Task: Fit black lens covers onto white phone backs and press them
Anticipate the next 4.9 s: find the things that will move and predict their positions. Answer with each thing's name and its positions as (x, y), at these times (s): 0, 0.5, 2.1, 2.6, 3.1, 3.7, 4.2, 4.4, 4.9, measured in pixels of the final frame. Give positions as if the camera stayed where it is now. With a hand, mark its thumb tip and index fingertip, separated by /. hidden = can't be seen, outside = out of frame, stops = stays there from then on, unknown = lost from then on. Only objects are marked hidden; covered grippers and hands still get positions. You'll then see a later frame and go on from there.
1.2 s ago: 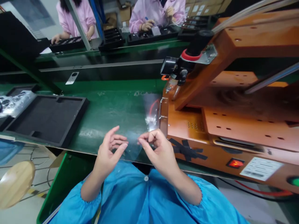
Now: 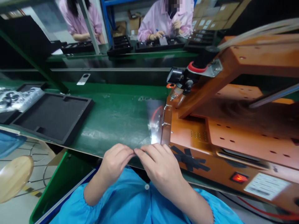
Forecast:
white phone back with black lens cover: (84, 79) (84, 79) (91, 75) (92, 73) (110, 123) (127, 142) stops
rectangular clear plastic film: (134, 153) (129, 165) hidden hidden hidden hidden hidden hidden hidden
small round clear lens film: hidden hidden hidden hidden hidden (122, 131) (122, 131) (121, 131) (118, 121)
left hand: (133, 154)/(136, 154) (126, 163)/(129, 160) (91, 78)/(87, 76) (93, 73)/(89, 76) (103, 121)/(106, 121) (111, 131)/(113, 126) (115, 122)/(114, 121) (115, 121)/(115, 120) (115, 120)/(114, 122)
right hand: (142, 156)/(137, 151) (132, 170)/(127, 168) unknown

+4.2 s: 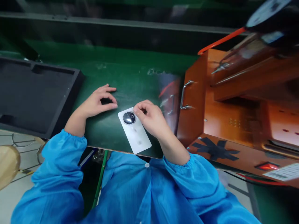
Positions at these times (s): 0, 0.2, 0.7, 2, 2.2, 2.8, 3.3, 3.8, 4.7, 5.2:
white phone back with black lens cover: (135, 130) (135, 130) (135, 130) (135, 130) (135, 130) (135, 130) (135, 130) (135, 130) (132, 145) (171, 136)
white phone back with black lens cover: hidden hidden hidden hidden hidden hidden hidden hidden (249, 107) (253, 112)
small round clear lens film: (129, 118) (128, 118) (124, 105) (130, 119) (130, 118) (130, 118) (131, 118) (130, 118) (128, 131) hidden
left hand: (117, 106)/(114, 103) (119, 106)/(117, 103) (120, 103)/(116, 106) (121, 115)/(121, 106) (121, 115)/(121, 105) (122, 115)/(122, 105) (122, 115)/(122, 105) (122, 115)/(122, 105) (113, 101)/(111, 98) (258, 112)/(284, 115)
right hand: (134, 110)/(134, 114) (131, 110)/(131, 114) (133, 104)/(133, 105) (135, 116)/(136, 119) (136, 115)/(136, 119) (136, 115)/(136, 119) (137, 115)/(137, 119) (135, 116)/(137, 119) (148, 162)/(141, 151) unknown

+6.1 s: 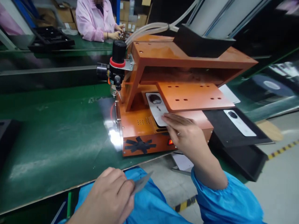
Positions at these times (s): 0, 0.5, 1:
white phone back with black lens cover: (139, 185) (148, 184) hidden
left hand: (133, 188)/(135, 191) (134, 183)/(133, 192) (137, 182)/(137, 190)
right hand: (169, 124)/(160, 118) (147, 107)/(150, 97) (162, 111)/(161, 105)

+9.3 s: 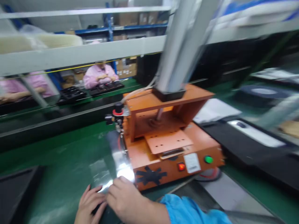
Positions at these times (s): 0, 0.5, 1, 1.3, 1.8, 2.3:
rectangular clear plastic film: (101, 174) (101, 174) (101, 174) (101, 174) (118, 167) (121, 162)

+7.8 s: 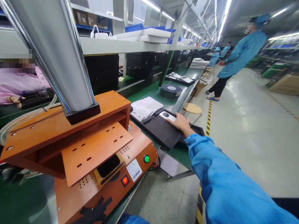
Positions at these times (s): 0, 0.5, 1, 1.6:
right hand: (170, 116)/(176, 112) (142, 200)/(143, 197) outside outside

